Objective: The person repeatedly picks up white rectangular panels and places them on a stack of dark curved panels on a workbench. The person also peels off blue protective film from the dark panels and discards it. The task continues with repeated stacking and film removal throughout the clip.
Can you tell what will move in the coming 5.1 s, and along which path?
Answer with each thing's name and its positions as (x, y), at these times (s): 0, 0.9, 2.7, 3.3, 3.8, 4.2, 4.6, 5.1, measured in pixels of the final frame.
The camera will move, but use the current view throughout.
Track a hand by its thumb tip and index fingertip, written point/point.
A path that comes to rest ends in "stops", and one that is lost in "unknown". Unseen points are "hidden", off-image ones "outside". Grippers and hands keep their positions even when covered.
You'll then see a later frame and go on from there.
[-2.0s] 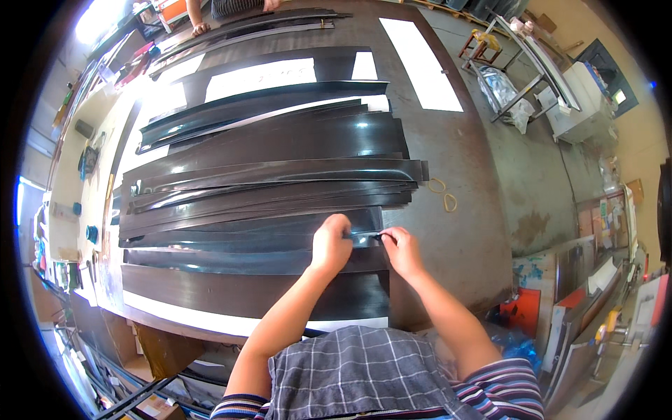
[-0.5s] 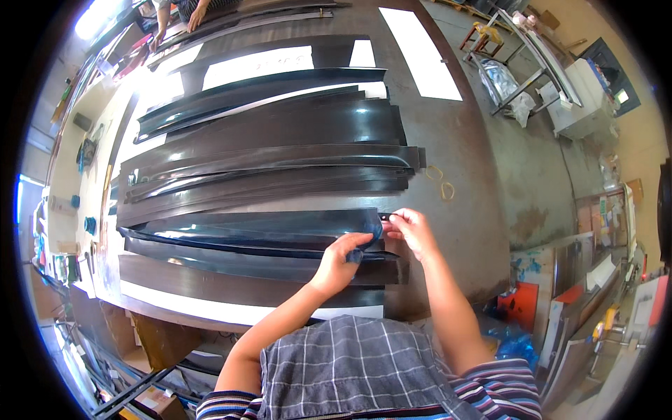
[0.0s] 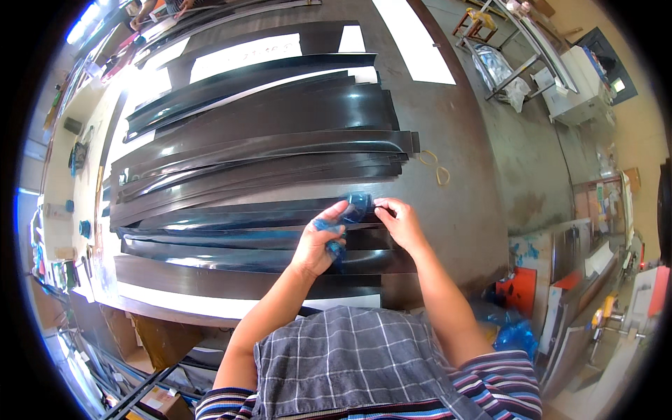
blue protective film: (341, 223) (338, 273) hidden hidden (336, 236) (323, 234) (324, 233) (343, 238)
small metal blade: (376, 204) hidden hidden (366, 207) (374, 225) (369, 220) (363, 216) (376, 221)
left hand: (346, 229)/(345, 206) (344, 241)/(356, 217) (346, 239)/(359, 219) (345, 239)/(358, 220) (337, 231)/(339, 220) (346, 245)/(362, 221) (346, 246)/(359, 224) (334, 230)/(332, 221)
right hand: (376, 210)/(377, 203) (365, 212)/(369, 214) (367, 211)/(369, 214) (370, 213)/(371, 211) (379, 226)/(378, 223) (374, 213)/(375, 213) (369, 223)/(368, 221) (380, 224)/(377, 219)

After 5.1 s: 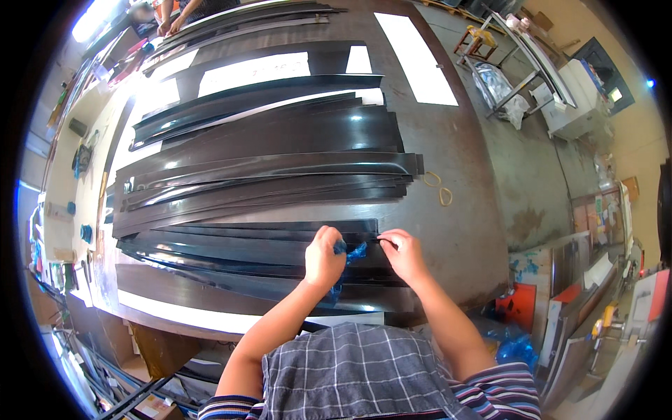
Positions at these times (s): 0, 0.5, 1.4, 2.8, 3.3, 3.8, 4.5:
blue protective film: (348, 256) (356, 246) (335, 288) (340, 245) (344, 278) (352, 266) (359, 246)
small metal blade: (380, 239) hidden hidden (383, 227) (378, 222) (372, 216) (420, 207)
left hand: (339, 248)/(338, 240) (351, 249)/(359, 221) (350, 255)/(363, 230) (349, 247)/(353, 222) (350, 251)/(363, 232) (352, 250)/(361, 232) (366, 250)/(359, 233)
right hand: (383, 242)/(381, 238) (378, 246)/(377, 239) (375, 226)/(377, 227) (384, 232)/(383, 229) (375, 220)/(376, 220) (375, 224)/(374, 221) (415, 220)/(424, 202)

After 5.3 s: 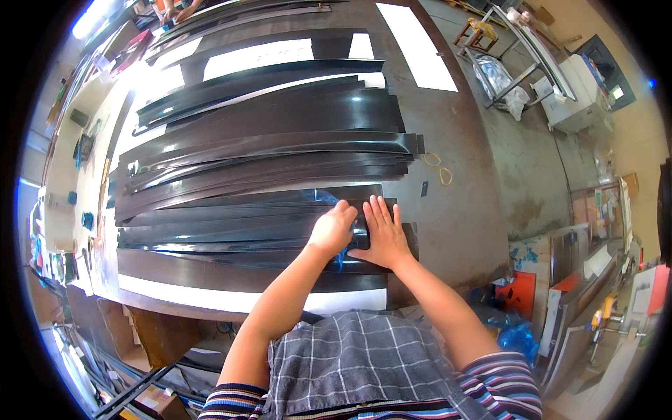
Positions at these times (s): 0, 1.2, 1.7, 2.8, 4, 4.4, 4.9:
blue protective film: (336, 215) (156, 222) (81, 229) (271, 257) hidden hidden hidden
bunch of narrow dark strips: (265, 159) (265, 159) (265, 159) (265, 159) (260, 154) (253, 157) (235, 192)
bunch of glossy dark strips: (257, 226) (220, 215) (210, 209) (246, 206) (246, 206) (246, 206) (229, 220)
left hand: (350, 225)/(350, 217) (107, 249)/(109, 245) unknown
right hand: (353, 252)/(370, 202) (257, 246)/(267, 204) (268, 236)/(277, 196) (248, 301)/(251, 266) (356, 158)/(357, 146) (343, 133)/(341, 130) (339, 178)/(332, 169)

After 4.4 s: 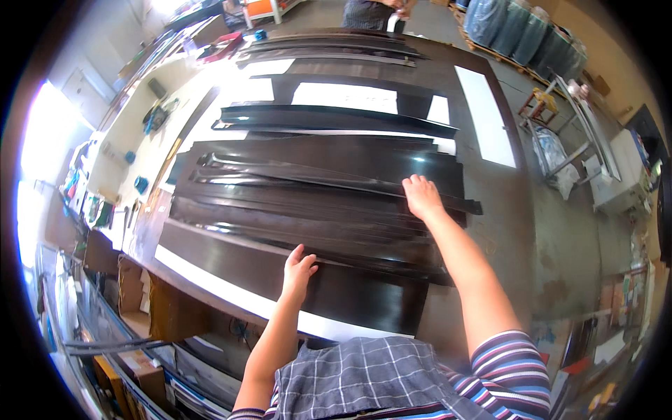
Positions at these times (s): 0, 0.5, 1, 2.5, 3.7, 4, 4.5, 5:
wide dark panel: (331, 157) (331, 157) (331, 157) (328, 178) (291, 288) (292, 284) (294, 283) (272, 265)
long white strip with dark back: hidden hidden hidden hidden hidden (321, 223) (323, 221) (319, 265)
bunch of narrow dark strips: (320, 187) (301, 212) (311, 221) stops
bunch of glossy dark strips: (304, 229) (287, 238) (296, 244) hidden hidden hidden hidden hidden
left hand: (311, 256)/(300, 245) (287, 251)/(278, 244) (264, 242)/(255, 241) (292, 279)/(283, 264) (277, 300)/(261, 279) (291, 298)/(276, 276) (315, 302)/(306, 279) (295, 261)/(310, 256)
right hand: (411, 191)/(409, 188) (400, 231)/(396, 222) (379, 259)/(382, 234) (452, 178)/(457, 170) (423, 272)/(432, 269) (420, 253)/(428, 241) (450, 254)/(453, 252) (456, 312)/(453, 298)

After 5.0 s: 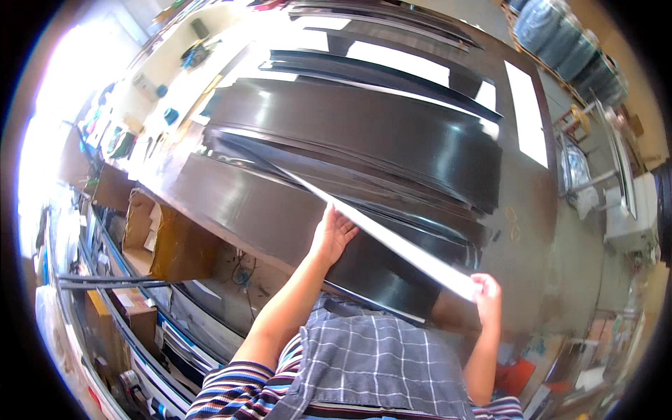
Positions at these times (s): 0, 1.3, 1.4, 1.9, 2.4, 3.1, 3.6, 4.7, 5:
long white strip with dark back: (352, 215) (254, 216) (251, 216) (247, 215) (247, 217) (251, 218) (259, 225) (283, 237) (291, 241)
left hand: (329, 206)/(343, 206) (237, 218)/(219, 200) (232, 217)/(214, 199) (223, 216)/(211, 200) (218, 211)/(206, 197) (207, 198)/(198, 191) (207, 198)/(196, 191) (265, 233)/(262, 230) (268, 235)/(256, 227)
right hand: (475, 290)/(475, 275) (305, 230)/(308, 228) (298, 230)/(301, 229) (292, 229)/(293, 228) (292, 230)/(293, 228) (291, 233)/(297, 230) (331, 255)/(343, 258) (321, 253)/(333, 256) (382, 287)/(394, 285)

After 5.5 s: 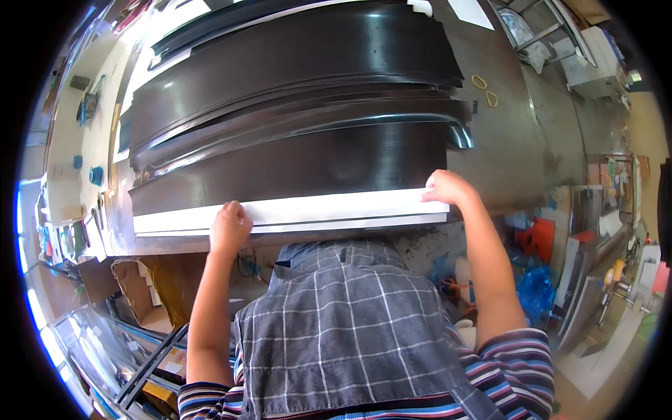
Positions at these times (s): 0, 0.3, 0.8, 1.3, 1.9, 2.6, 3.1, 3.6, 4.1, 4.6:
wide dark panel: (294, 55) (294, 55) (294, 55) (294, 55) (290, 75) (311, 93) (287, 192) (290, 184) (282, 188) (289, 202)
long white strip with dark back: (294, 210) (296, 213) (303, 212) (305, 214) (291, 222) (267, 224) hidden hidden hidden hidden
long white strip with dark back: hidden hidden hidden hidden hidden hidden hidden (306, 119) (284, 117) (302, 176)
left hand: (248, 219)/(240, 219) (353, 217)/(343, 212) (367, 217)/(345, 210) (361, 219)/(340, 218) (338, 210)/(332, 213) (222, 155)/(237, 144) (210, 229)/(200, 234) (294, 220)/(277, 196) (300, 203)/(282, 187) (228, 172)/(242, 161)
right hand: (422, 201)/(434, 196) (421, 201)/(433, 197) (388, 230)/(395, 205) (436, 207)/(449, 183) (448, 39)/(433, 47) (535, 106)/(530, 96) (432, 176)/(446, 186) (454, 109)/(462, 109) (476, 109)/(471, 106) (494, 191)/(494, 162)

